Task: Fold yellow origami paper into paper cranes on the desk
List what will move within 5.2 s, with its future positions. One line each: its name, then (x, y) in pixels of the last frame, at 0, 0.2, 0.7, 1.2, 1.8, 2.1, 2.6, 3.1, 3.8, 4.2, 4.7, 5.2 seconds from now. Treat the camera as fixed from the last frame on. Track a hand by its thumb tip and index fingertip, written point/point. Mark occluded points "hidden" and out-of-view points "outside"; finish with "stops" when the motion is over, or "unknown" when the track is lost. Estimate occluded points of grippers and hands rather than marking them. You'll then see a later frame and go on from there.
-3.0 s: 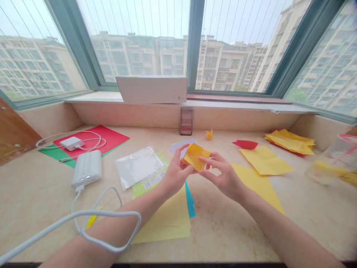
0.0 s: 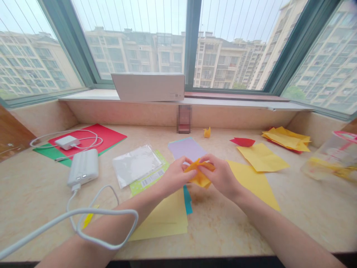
folded yellow origami paper: (200, 172) (201, 173) (201, 170) (203, 164) (203, 171) (199, 163) (201, 170) (204, 165) (201, 162) (203, 162) (204, 157) (187, 159)
left hand: (199, 173)/(195, 168) (198, 173)/(192, 171) (198, 160)/(196, 159) (200, 164)/(199, 166) (206, 172)/(208, 174) (204, 170)/(205, 165) (204, 187)/(204, 185) (207, 177)/(204, 177) (205, 171)/(206, 174) (203, 166)/(199, 180) (187, 150)/(195, 160) (188, 154)/(193, 153)
right hand: (201, 166)/(199, 164) (202, 166)/(199, 165) (207, 164)/(200, 167) (206, 160)/(208, 144) (206, 156)/(204, 146) (206, 162)/(203, 142) (200, 164)/(201, 150) (205, 159)/(207, 151) (200, 166)/(204, 143) (202, 163)/(199, 152) (208, 162)/(206, 161) (199, 177)/(192, 169)

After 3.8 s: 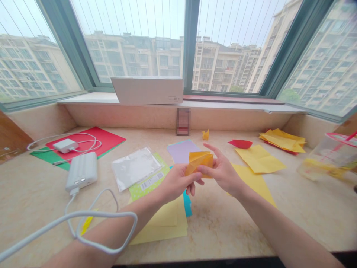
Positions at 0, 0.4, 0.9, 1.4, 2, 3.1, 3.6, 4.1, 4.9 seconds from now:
folded yellow origami paper: (200, 164) (202, 164) (203, 159) (186, 161) (188, 164) (198, 175) (201, 177) stops
left hand: (204, 173)/(205, 176) (202, 168)/(199, 182) (187, 152)/(194, 162) (187, 156)/(192, 156) (185, 157)/(192, 156) (197, 188)/(196, 197) (200, 196)/(202, 199) unknown
right hand: (199, 168)/(202, 145) (201, 165)/(198, 154) (207, 164)/(205, 163) (198, 179)/(191, 171) (195, 182)/(189, 171) (208, 181)/(208, 188) (205, 178)/(202, 179) (206, 176)/(201, 171) (204, 180)/(203, 178)

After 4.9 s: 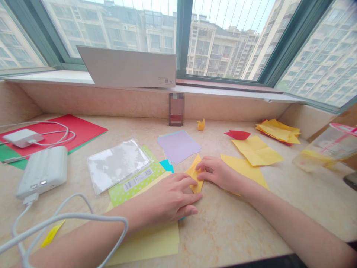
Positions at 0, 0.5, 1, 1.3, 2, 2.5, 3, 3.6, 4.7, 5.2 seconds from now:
folded yellow origami paper: (195, 175) (196, 171) (195, 170) (195, 170) (199, 160) (183, 159) (184, 164) (189, 174) (193, 180) (193, 173)
left hand: (198, 213)/(202, 201) (197, 212)/(207, 196) (196, 212)/(207, 198) (198, 211)/(207, 200) (191, 181)/(195, 165) (183, 161)/(179, 158) (180, 160)/(179, 160) (184, 164)/(184, 168) (183, 169)/(179, 183) (183, 170)/(181, 181)
right hand: (199, 176)/(198, 174) (200, 176)/(200, 179) (207, 176)/(200, 175) (200, 172)/(199, 174) (203, 156)/(205, 137) (190, 162)/(198, 150) (190, 168)/(191, 153) (188, 172)/(184, 171) (194, 178)/(188, 182) (192, 173)/(192, 154)

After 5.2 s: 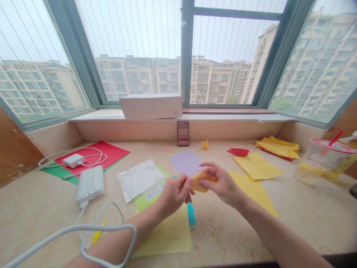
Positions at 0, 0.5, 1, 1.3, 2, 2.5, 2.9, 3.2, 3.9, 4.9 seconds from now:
folded yellow origami paper: (200, 182) (204, 185) (193, 165) (197, 166) (195, 169) (198, 168) (203, 167) (205, 166) (196, 165) (198, 168)
left hand: (192, 180)/(191, 190) (199, 190)/(196, 201) (193, 174)/(193, 187) (198, 179)/(200, 191) (200, 180)/(199, 192) (203, 186)/(202, 194) (201, 183)/(200, 191) (199, 181)/(198, 193) (197, 178)/(198, 183) (197, 179)/(198, 175)
right hand: (199, 182)/(198, 168) (200, 183)/(197, 176) (197, 174)/(192, 172) (200, 171)/(197, 176) (197, 176)/(194, 183) (196, 175)/(196, 182) (199, 171)/(197, 178) (201, 170)/(198, 174) (201, 171)/(202, 158) (202, 170)/(201, 170)

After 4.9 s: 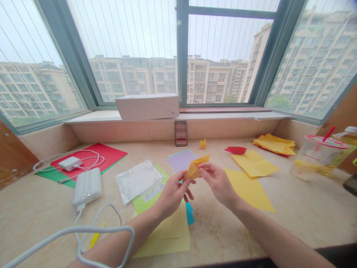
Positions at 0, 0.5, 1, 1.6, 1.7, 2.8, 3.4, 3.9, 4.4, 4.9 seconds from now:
folded yellow origami paper: (196, 167) (193, 172) (199, 175) (190, 170) (189, 170) (193, 174) stops
left hand: (194, 179)/(196, 175) (192, 176)/(190, 192) (186, 181)/(196, 173) (174, 174)/(185, 161) (174, 174)/(186, 160) (188, 171)/(188, 177) (187, 171)/(188, 176) (188, 171)/(189, 176) (188, 173)/(189, 176) (192, 177)/(188, 178)
right hand: (200, 170)/(198, 170) (197, 174)/(202, 161) (200, 175)/(199, 173) (204, 170)/(202, 164) (204, 169)/(203, 165) (207, 166)/(200, 163) (211, 160)/(206, 157) (203, 169)/(199, 163) (203, 170)/(201, 164) (203, 171)/(202, 165)

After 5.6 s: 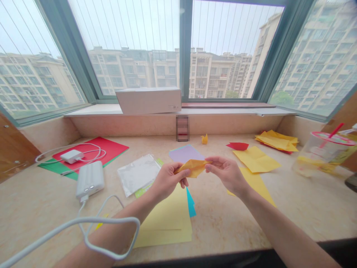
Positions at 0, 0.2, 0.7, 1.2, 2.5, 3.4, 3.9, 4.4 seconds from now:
folded yellow origami paper: (194, 167) (193, 168) (194, 168) (193, 168) (198, 175) (200, 175) (199, 178) (199, 179)
left hand: (192, 170)/(191, 173) (192, 171)/(191, 174) (191, 168)/(190, 172) (188, 169)/(189, 171) (192, 180)/(195, 164) (194, 171)/(192, 169) (194, 172)/(192, 168) (195, 172)/(193, 173)
right hand: (205, 166)/(205, 162) (205, 166)/(204, 162) (205, 166)/(204, 160) (208, 162)/(202, 163) (202, 170)/(199, 170) (201, 170)/(200, 168) (202, 172)/(197, 172) (203, 171)/(199, 165)

